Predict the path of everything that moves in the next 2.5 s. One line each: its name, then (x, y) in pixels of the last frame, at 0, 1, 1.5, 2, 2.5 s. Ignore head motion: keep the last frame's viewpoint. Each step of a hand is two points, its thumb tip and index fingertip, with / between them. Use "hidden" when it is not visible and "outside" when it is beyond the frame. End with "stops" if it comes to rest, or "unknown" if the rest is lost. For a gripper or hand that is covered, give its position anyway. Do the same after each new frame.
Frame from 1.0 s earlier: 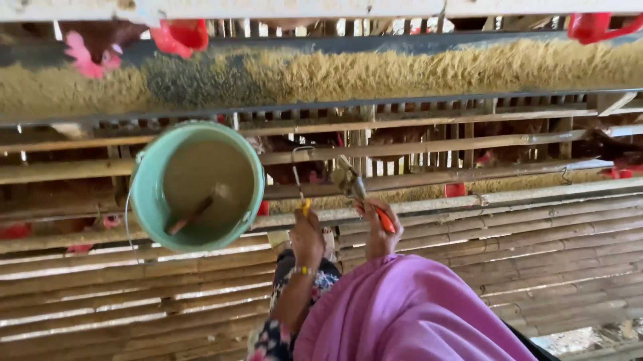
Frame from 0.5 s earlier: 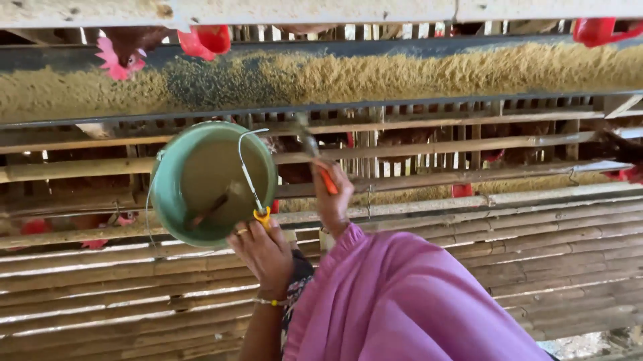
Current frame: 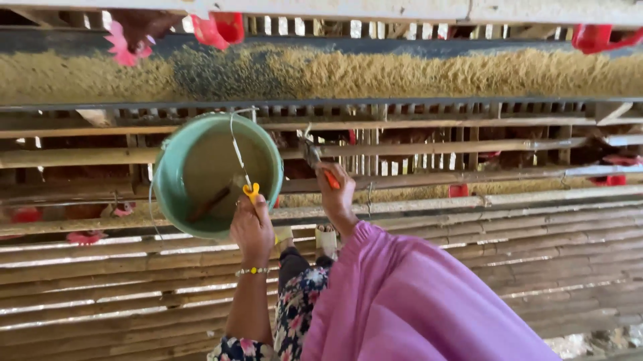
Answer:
orange-handled scraper: (318, 162) (356, 150) (375, 145) (353, 148) (320, 143)
right hand: (319, 167)/(319, 165) (352, 158)/(353, 154) (364, 160)/(363, 157) (344, 157)/(347, 151) (325, 149)/(325, 145)

